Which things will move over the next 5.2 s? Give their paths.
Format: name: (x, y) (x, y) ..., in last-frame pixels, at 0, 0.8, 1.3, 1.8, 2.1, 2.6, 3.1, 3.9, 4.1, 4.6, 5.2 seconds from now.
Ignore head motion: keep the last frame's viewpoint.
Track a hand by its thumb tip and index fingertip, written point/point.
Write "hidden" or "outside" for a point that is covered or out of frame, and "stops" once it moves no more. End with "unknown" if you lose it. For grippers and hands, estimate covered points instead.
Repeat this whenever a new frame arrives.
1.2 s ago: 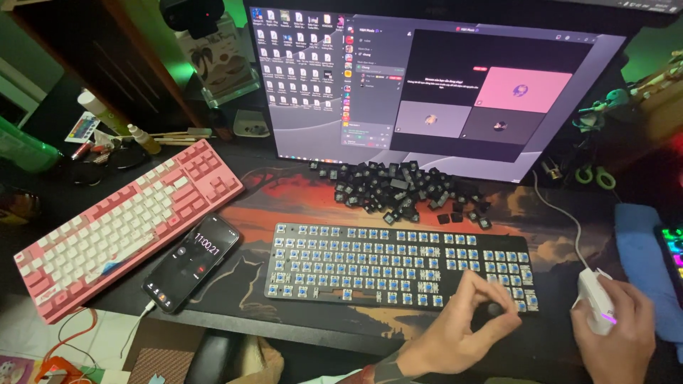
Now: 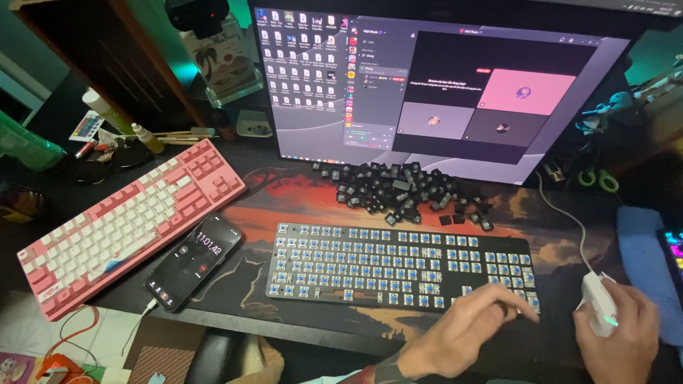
left hand: (504, 308)/(527, 315) (512, 315)/(495, 300) (510, 313)/(498, 297) (513, 314)/(496, 299) (506, 304)/(524, 312) (520, 321)/(529, 320) (519, 321)/(535, 333) (520, 328)/(511, 308) (517, 320)/(526, 332) (526, 353)/(520, 364) (493, 306)/(524, 316)
right hand: (590, 307)/(607, 282) (592, 309)/(608, 281) (589, 310)/(609, 282) (591, 308)/(608, 283) (592, 306)/(607, 282) (590, 306)/(608, 281) (591, 306)/(608, 282) (591, 306)/(608, 283) (597, 299)/(611, 285) (522, 318)/(487, 314) (538, 289)/(561, 291)

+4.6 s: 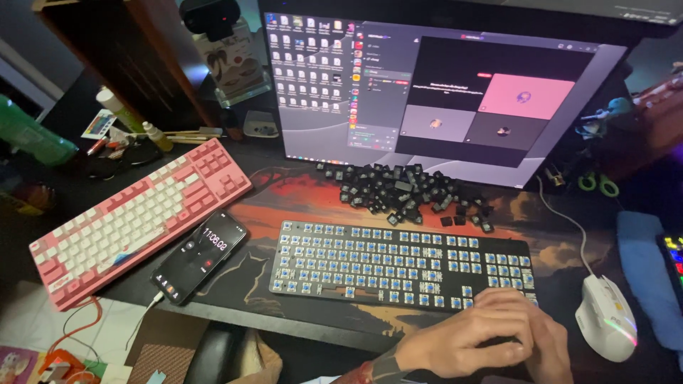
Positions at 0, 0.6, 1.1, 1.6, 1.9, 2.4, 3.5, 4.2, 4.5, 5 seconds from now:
small black-handled keyboard tool: hidden hidden (506, 291) (520, 289) (523, 290) (521, 298) (524, 299) (523, 302) (522, 302) (531, 296)
left hand: (524, 348)/(518, 361) (491, 302)/(523, 314) (484, 294)/(478, 267) (350, 272)/(344, 254) (304, 267)/(299, 243) (308, 269)/(302, 243) stops
right hand: (521, 318)/(486, 314) (538, 290)/(559, 291) (505, 301)/(509, 289) (530, 289)/(519, 283) (550, 279)/(509, 286) (539, 293)/(527, 294) (550, 295)/(513, 297) (540, 307)/(522, 291) (526, 305)/(531, 296) (541, 299)/(523, 294)

